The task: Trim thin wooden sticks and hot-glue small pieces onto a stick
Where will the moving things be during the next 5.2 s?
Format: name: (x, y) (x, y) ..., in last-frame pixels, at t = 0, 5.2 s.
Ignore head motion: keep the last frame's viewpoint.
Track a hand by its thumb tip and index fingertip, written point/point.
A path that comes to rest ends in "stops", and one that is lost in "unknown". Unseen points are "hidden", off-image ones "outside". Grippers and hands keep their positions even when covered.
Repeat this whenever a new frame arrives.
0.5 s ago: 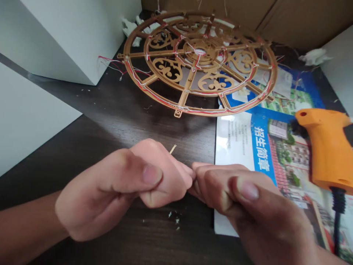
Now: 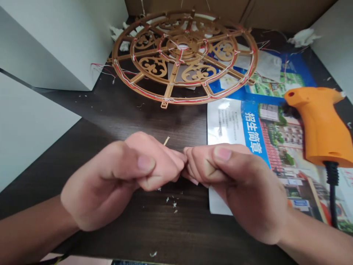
right hand: (208, 146)/(231, 182) (223, 154)/(226, 173)

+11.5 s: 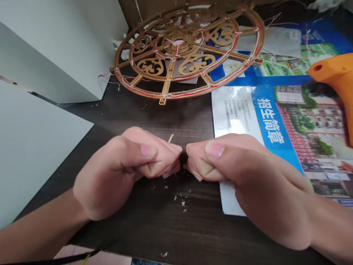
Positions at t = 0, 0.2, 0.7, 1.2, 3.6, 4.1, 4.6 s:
left hand: (167, 152)/(132, 168) (163, 152)/(126, 162) (176, 160)/(142, 169) (159, 140)/(128, 161) (169, 139)/(140, 172) unknown
right hand: (194, 144)/(221, 182) (198, 145)/(223, 183) (199, 141)/(225, 174) (200, 141)/(229, 175) (202, 142)/(223, 184) (204, 134)/(236, 173) (201, 134)/(235, 171)

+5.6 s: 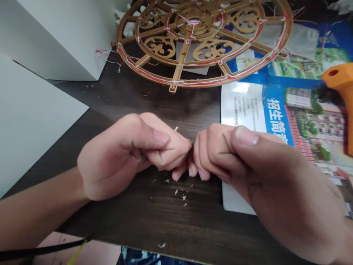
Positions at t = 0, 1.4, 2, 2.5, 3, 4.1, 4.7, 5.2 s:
left hand: (173, 141)/(143, 153) (173, 105)/(110, 127) (170, 140)/(129, 148) (163, 132)/(127, 145) (165, 147)/(119, 161) (148, 135)/(120, 140) (147, 152)/(122, 151) (153, 136)/(123, 147)

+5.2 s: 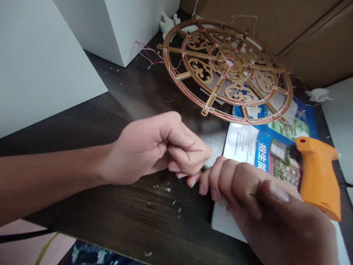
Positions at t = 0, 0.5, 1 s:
long thin wooden stick: hidden (278, 183) (301, 180)
left hand: (194, 153)/(166, 154) (213, 158)/(185, 181) (236, 167)/(184, 190)
right hand: (269, 178)/(256, 219) (318, 156)/(268, 197) outside/(270, 200)

